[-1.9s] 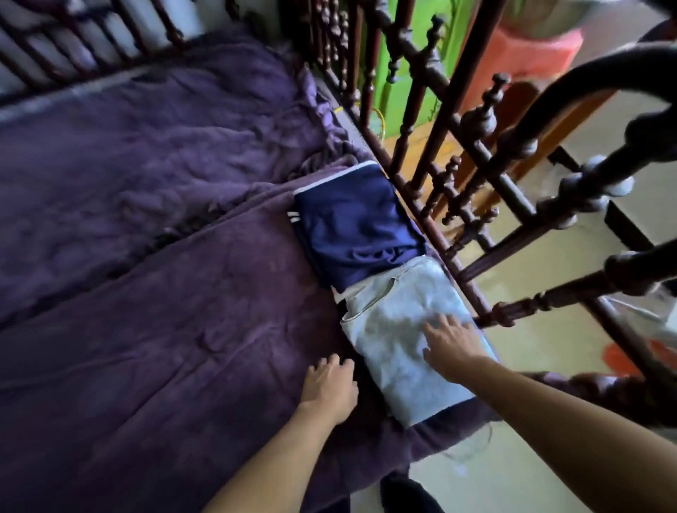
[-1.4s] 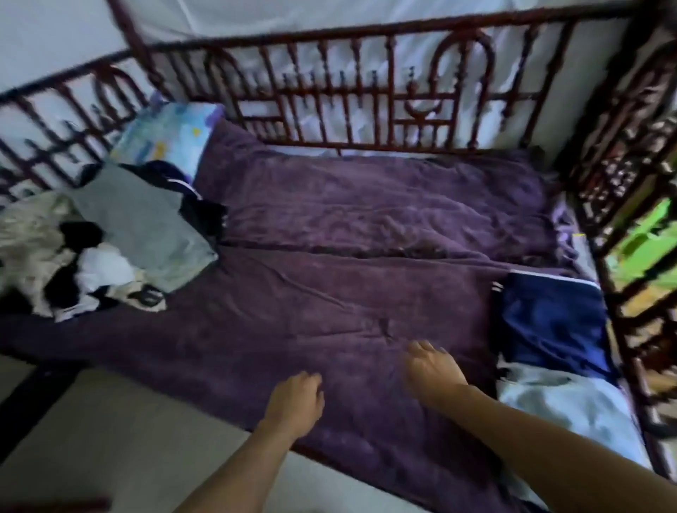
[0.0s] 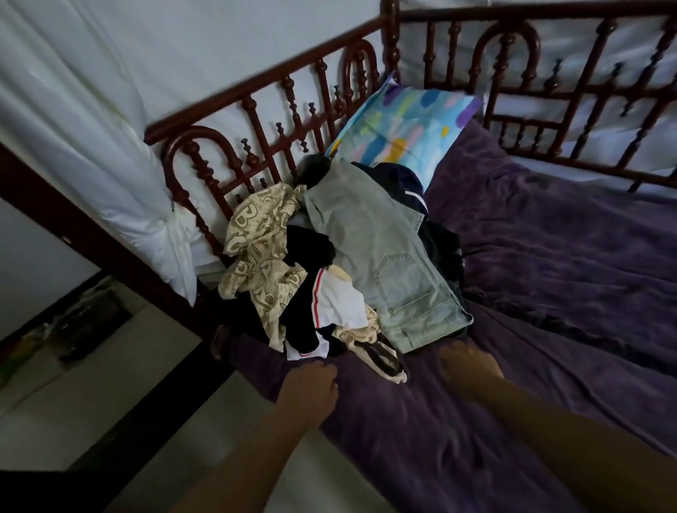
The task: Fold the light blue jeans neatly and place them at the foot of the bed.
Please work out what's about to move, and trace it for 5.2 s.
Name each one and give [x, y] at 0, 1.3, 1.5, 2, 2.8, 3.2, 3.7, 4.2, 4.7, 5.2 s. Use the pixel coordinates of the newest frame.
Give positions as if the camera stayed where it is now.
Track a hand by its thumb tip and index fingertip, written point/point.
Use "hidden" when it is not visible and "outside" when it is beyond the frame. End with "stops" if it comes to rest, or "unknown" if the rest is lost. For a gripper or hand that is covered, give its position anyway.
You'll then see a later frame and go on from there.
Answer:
light blue jeans: [379, 254] [366, 224] [364, 229] [338, 278] [348, 243] [305, 227] [287, 171] [299, 148] [323, 174] [524, 320]
left hand: [337, 376]/[332, 374] [397, 273]/[413, 270] [366, 291]/[380, 286] [354, 355]/[372, 341] [317, 143]/[325, 143] [269, 196]/[265, 183] [228, 95]/[238, 84] outside outside outside
right hand: [437, 365]/[441, 358] [413, 334]/[417, 335] [403, 353]/[410, 347] [397, 422]/[396, 398] [389, 234]/[395, 241] [317, 159]/[309, 164] [292, 92]/[303, 89] [305, 114]/[355, 35] [385, 177]/[409, 184] outside

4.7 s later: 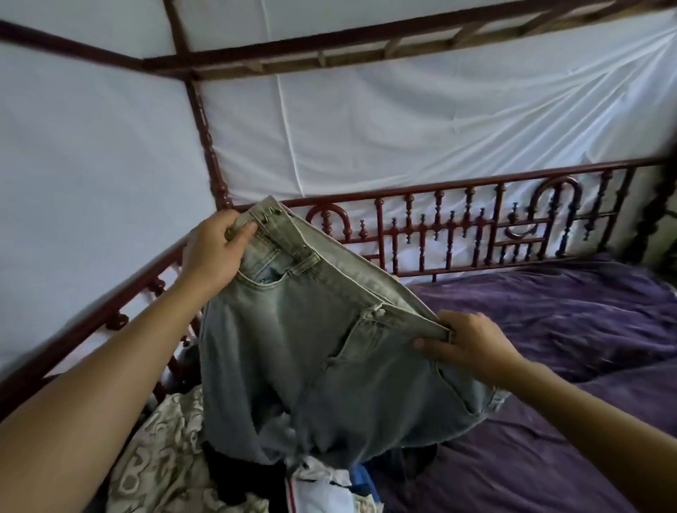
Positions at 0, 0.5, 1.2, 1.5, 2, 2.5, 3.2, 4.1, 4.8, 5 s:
light blue jeans: [323, 365] [548, 398] outside outside [670, 512] outside [606, 486] [570, 468] [598, 499] [599, 491]
left hand: [251, 221]/[248, 239] [514, 208]/[515, 209] outside outside [601, 452]/[581, 439] [566, 411]/[559, 407] [460, 473]/[425, 443] [450, 478]/[433, 475] [446, 454]/[427, 443] [445, 442]/[436, 442]
right hand: [415, 346]/[438, 344] outside outside outside outside outside [607, 474]/[589, 454] outside/[517, 489] [547, 505]/[531, 472] [553, 489]/[547, 480]

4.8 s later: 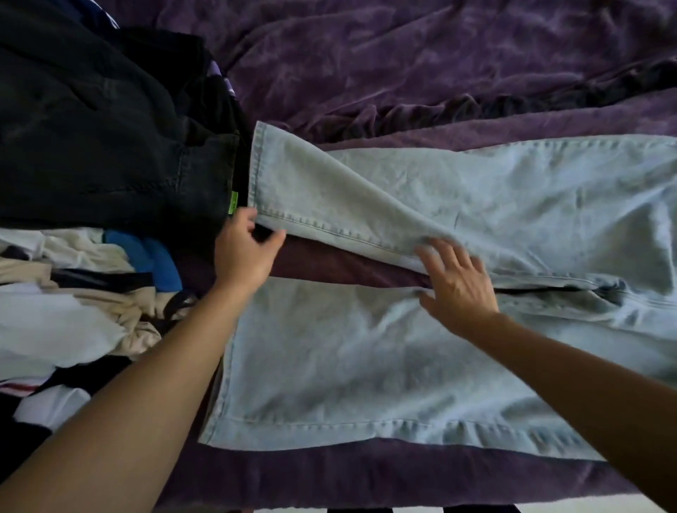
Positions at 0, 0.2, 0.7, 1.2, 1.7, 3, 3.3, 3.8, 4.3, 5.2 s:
light blue jeans: [497, 301] [506, 291] [502, 295] [478, 304] [481, 285] [582, 303] [657, 271] [554, 219] [530, 222] [461, 218]
left hand: [283, 231]/[257, 212] [299, 207]/[287, 204] [285, 248]/[273, 238] [317, 204]/[313, 185] [292, 203]/[295, 193] [643, 499]/[647, 489] [604, 337]/[628, 340] [534, 142]/[516, 146] [474, 244]/[464, 222] [249, 217]/[245, 209]
right hand: [419, 297]/[420, 254] [441, 274]/[440, 260] [434, 298]/[442, 301] [449, 178]/[458, 167] [443, 190]/[446, 160] outside outside outside outside [491, 152]/[492, 155]

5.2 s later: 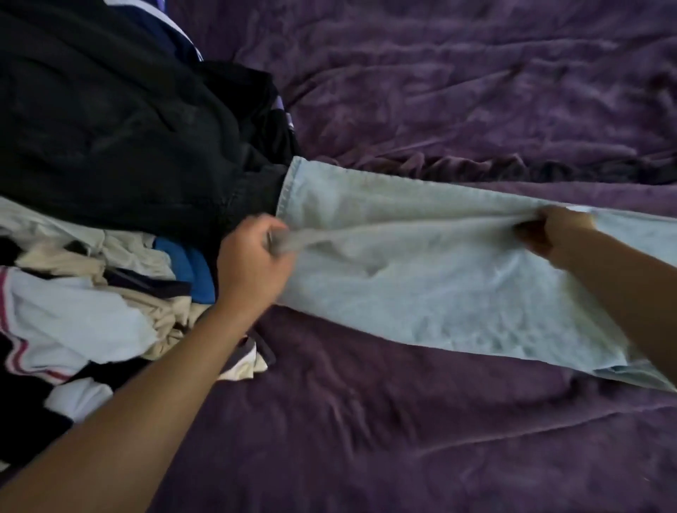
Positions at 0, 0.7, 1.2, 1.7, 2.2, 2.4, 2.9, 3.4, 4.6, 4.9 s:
light blue jeans: [497, 275] [501, 257] [499, 259] [520, 270] [616, 291] [630, 298] [637, 305] [604, 297] [550, 281] [591, 275]
left hand: [293, 247]/[290, 238] [299, 235]/[290, 241] [279, 251]/[262, 242] [319, 202]/[318, 189] [596, 322]/[580, 290] [596, 281]/[581, 271] [533, 319]/[517, 297] [631, 393]/[633, 352] [589, 349]/[594, 317] [537, 309]/[546, 301]
right hand: [534, 213]/[536, 216] [394, 250]/[402, 222] [400, 256]/[407, 222] [439, 260]/[447, 226] [625, 331]/[627, 308] [639, 342]/[634, 326] [664, 356]/[657, 345] outside outside [676, 246]/[676, 257]

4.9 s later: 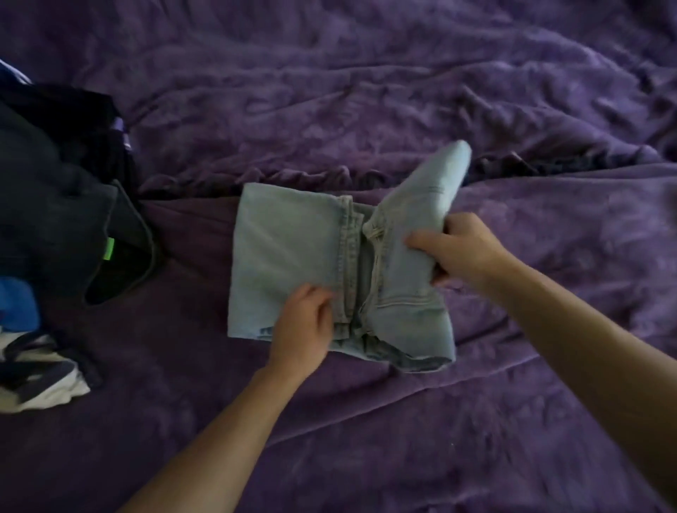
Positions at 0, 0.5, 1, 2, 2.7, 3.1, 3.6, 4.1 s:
light blue jeans: [354, 270] [291, 266] [293, 268] [367, 344] outside outside outside outside
left hand: [324, 304]/[337, 295] [180, 289]/[184, 277] [273, 289]/[266, 256] [363, 270]/[387, 264] outside outside outside outside
right hand: [403, 240]/[411, 248] [249, 257]/[246, 253] [305, 282]/[323, 249] [404, 350]/[425, 335] outside outside outside outside

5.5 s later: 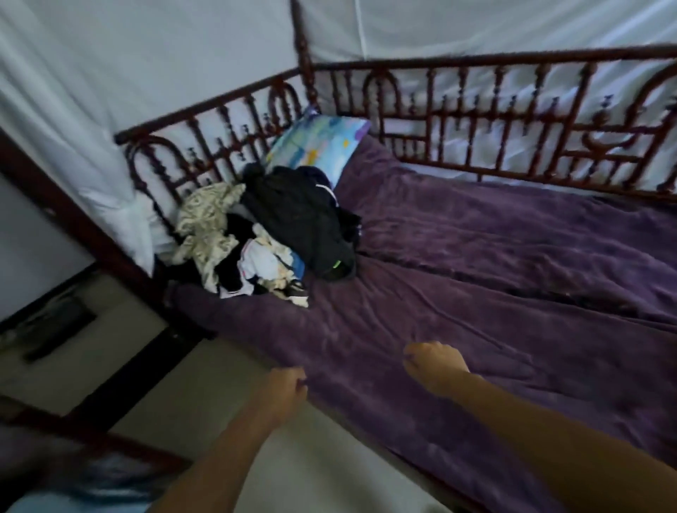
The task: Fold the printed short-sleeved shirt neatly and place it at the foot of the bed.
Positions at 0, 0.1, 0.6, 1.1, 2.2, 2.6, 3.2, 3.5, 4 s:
beige letter-printed shirt: [208, 227] [208, 227] [208, 227] [208, 227] [257, 192] [238, 205] [265, 200] [255, 169] [238, 168]
left hand: [303, 387]/[306, 390] [267, 378]/[263, 386] [187, 301]/[190, 305] [165, 267]/[169, 267] [202, 171]/[201, 174] [212, 131]/[211, 137] [203, 133]/[189, 136] [221, 95]/[224, 99] [209, 97]/[201, 91]
right hand: [405, 357]/[406, 353] [370, 344]/[373, 341] [270, 289]/[275, 291] [218, 251]/[223, 250] [267, 137]/[264, 142] [259, 159]/[275, 150] [332, 184]/[328, 185] [236, 175]/[245, 157] [226, 121]/[234, 122]

